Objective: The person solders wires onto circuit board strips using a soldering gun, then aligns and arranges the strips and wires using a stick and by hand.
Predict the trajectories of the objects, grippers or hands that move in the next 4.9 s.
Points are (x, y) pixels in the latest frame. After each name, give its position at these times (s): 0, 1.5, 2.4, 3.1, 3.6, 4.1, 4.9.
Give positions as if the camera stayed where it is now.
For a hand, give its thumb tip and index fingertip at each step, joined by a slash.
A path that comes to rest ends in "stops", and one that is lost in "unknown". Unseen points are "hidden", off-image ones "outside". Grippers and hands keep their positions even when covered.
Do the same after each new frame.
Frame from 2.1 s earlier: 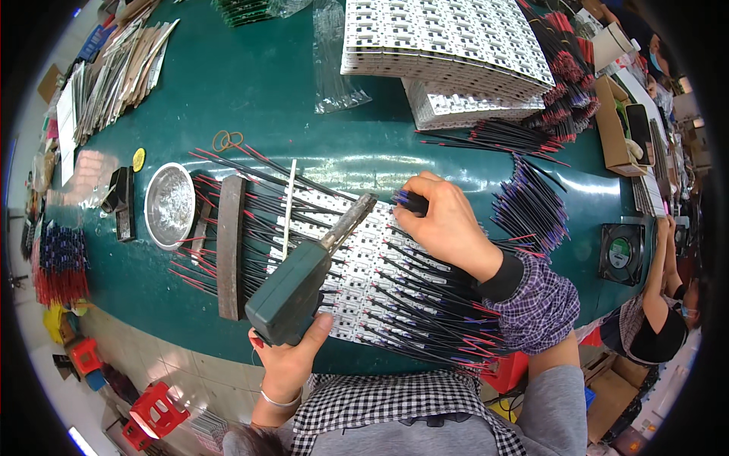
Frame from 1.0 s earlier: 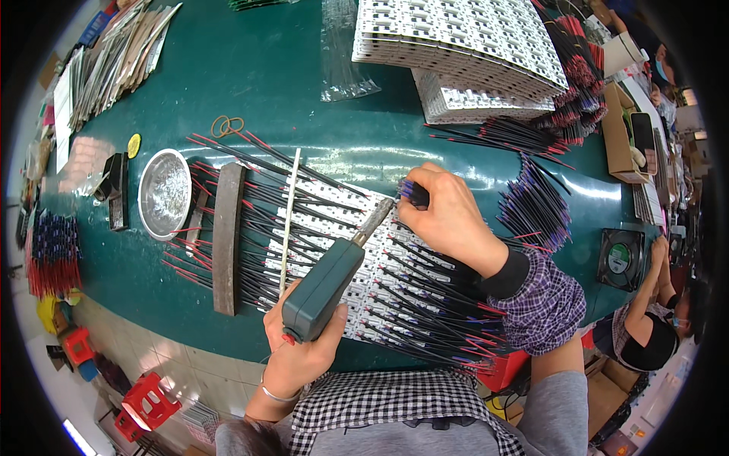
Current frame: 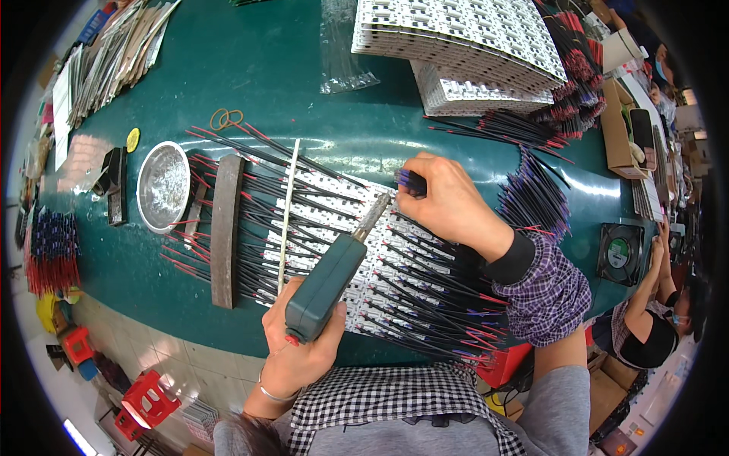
green soldering gun: (333, 275) (304, 279) (295, 285) (318, 284) (326, 285) (327, 288) (331, 290)
bunch of black wires with purple tips: (413, 182) (409, 173) (425, 201) (416, 197) stops
left hand: (338, 308)/(332, 292) (333, 316)/(318, 295) (318, 317)/(299, 287) (335, 315)/(325, 301) (339, 316)/(328, 299) (337, 321)/(330, 303) (338, 323)/(332, 311)
right hand: (403, 194)/(406, 183) (401, 188)/(412, 183) (410, 208)/(413, 191) (404, 206)/(411, 198) stops

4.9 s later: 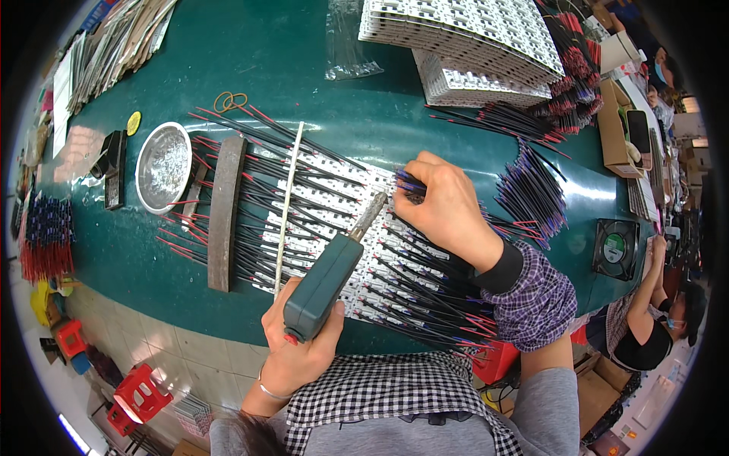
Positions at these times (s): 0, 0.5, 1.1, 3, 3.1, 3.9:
green soldering gun: (330, 274) (314, 280) (295, 281) (315, 291) (316, 291) (328, 290)
bunch of black wires with purple tips: (412, 185) (409, 187) (455, 186) (407, 206) stops
left hand: (336, 308)/(331, 296) (331, 310)/(322, 298) (321, 312)/(307, 297) (329, 321)/(322, 304) (328, 321)/(321, 304) (332, 318)/(328, 313)
right hand: (401, 192)/(411, 184) (400, 194)/(409, 184) (434, 183)/(426, 163) (398, 210)/(407, 204) (399, 210)/(407, 204) (396, 206)/(404, 197)

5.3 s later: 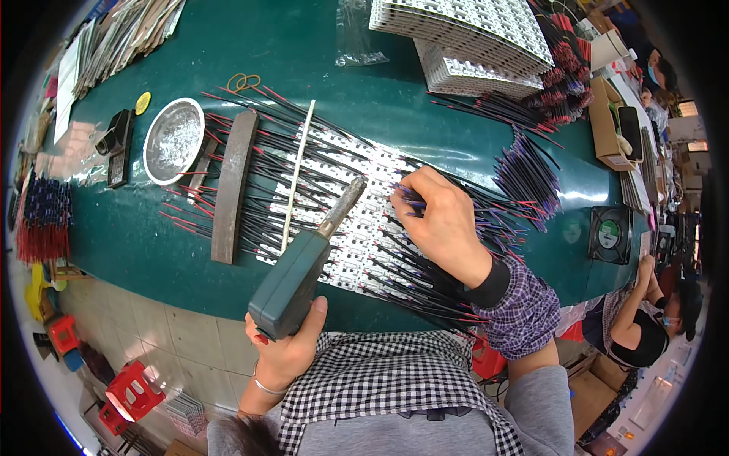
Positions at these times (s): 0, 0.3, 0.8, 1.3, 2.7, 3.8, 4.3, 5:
green soldering gun: (298, 270) (313, 271) (325, 271) (317, 276) (297, 281) (295, 284) (277, 282) (281, 282)
bunch of black wires with purple tips: (413, 199) (409, 199) (407, 199) (406, 198) (408, 196) (404, 192) (472, 179) (414, 209)
left hand: (321, 303)/(307, 289) (329, 302)/(317, 288) (333, 302)/(326, 287) (330, 306)/(323, 292) (322, 311)/(310, 299) (319, 312)/(305, 293) (304, 315)/(288, 288) (305, 313)/(290, 287)
right hand: (400, 201)/(405, 191) (396, 200)/(405, 193) (397, 200)/(405, 193) (398, 200)/(405, 193) (397, 197)/(405, 190) (396, 197)/(403, 192) (462, 177)/(456, 168) (397, 214)/(404, 202)

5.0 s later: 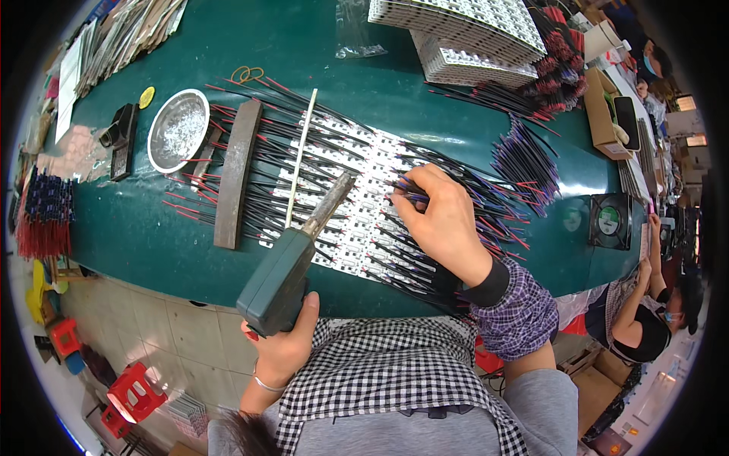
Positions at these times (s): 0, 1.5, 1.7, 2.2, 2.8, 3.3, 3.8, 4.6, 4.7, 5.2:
green soldering gun: (284, 268) (318, 277) (315, 278) (318, 277) (315, 277) (324, 277) (303, 287) (275, 283) (277, 283) (283, 284)
bunch of black wires with purple tips: (415, 194) (400, 194) (399, 194) (403, 191) (399, 183) (397, 192) (395, 192) (391, 203) (386, 198) (409, 210)
left hand: (307, 300)/(293, 273) (328, 303)/(325, 294) (327, 302)/(322, 291) (328, 301)/(323, 288) (328, 301)/(321, 290) (329, 304)/(325, 293) (322, 312)/(314, 300) (300, 309)/(283, 283) (300, 310)/(285, 285) (308, 313)/(290, 285)
right hand: (398, 199)/(404, 187) (394, 197)/(401, 191) (394, 198)/(401, 192) (394, 199)/(403, 191) (390, 192)/(402, 184) (392, 198)/(404, 195) (392, 200)/(403, 195) (385, 210)/(387, 198) (386, 207)/(389, 199) (397, 216)/(403, 203)

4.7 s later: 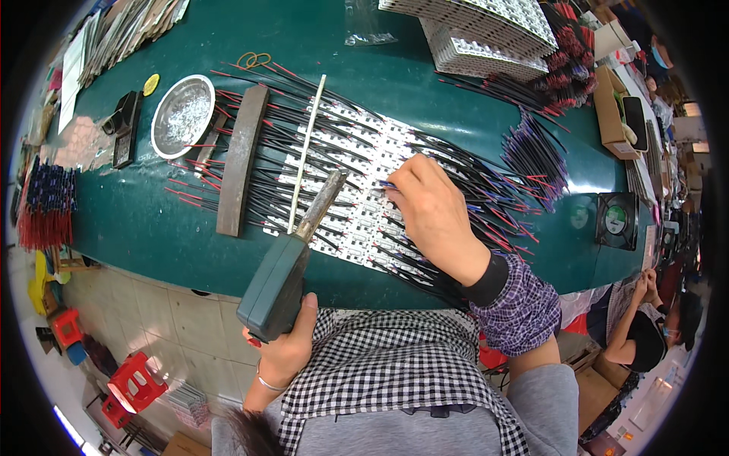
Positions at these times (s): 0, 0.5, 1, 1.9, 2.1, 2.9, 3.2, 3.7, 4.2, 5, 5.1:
green soldering gun: (280, 272) (287, 274) (315, 276) (320, 278) (310, 282) (325, 282) (301, 289) (294, 287) (302, 286) (319, 290) (319, 290)
bunch of black wires with purple tips: (394, 187) (418, 199) (407, 199) (399, 199) (400, 199) (402, 197) (403, 196) (415, 219) (403, 211) (393, 211) (392, 211)
left hand: (304, 300)/(289, 274) (311, 304)/(294, 274) (331, 303)/(321, 290) (329, 307)/(325, 294) (327, 305)/(319, 292) (329, 311)/(324, 299) (324, 313)/(314, 299) (319, 308)/(308, 299) (322, 312)/(314, 302) (326, 315)/(323, 305) (325, 315)/(324, 303)
right hand: (394, 197)/(397, 188) (405, 205)/(411, 192) (398, 202)/(405, 194) (396, 206)/(404, 200) (397, 206)/(404, 200) (395, 202)/(405, 198) (398, 202)/(408, 197) (406, 219)/(407, 207) (393, 217)/(400, 212) stops

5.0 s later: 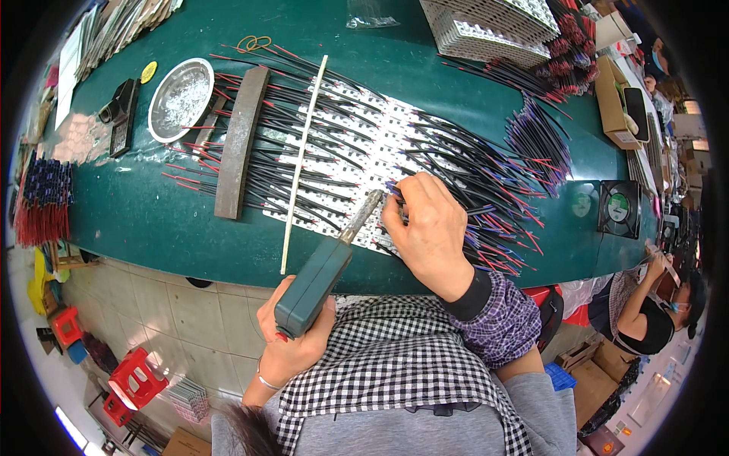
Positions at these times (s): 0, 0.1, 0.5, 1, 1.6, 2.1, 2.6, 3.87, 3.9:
green soldering gun: (320, 276) (320, 276) (313, 278) (322, 275) (311, 277) (319, 276) (318, 276) (270, 274) (271, 273)
bunch of black wires with purple tips: (396, 194) (396, 194) (399, 194) (400, 193) (400, 193) (401, 190) (402, 189) (539, 221) (540, 219)
left hand: (328, 302)/(325, 292) (327, 302)/(326, 290) (324, 305)/(319, 292) (327, 300)/(324, 289) (324, 304)/(319, 291) (325, 303)/(322, 293) (323, 302)/(319, 294) (297, 301)/(280, 275) (297, 301)/(280, 275)
right hand: (396, 201)/(403, 198) (396, 201)/(404, 198) (397, 200)/(404, 199) (396, 201)/(405, 200) (396, 201)/(406, 198) (396, 199)/(407, 199) (397, 197)/(405, 196) (543, 224)/(538, 202) (520, 217)/(518, 203)

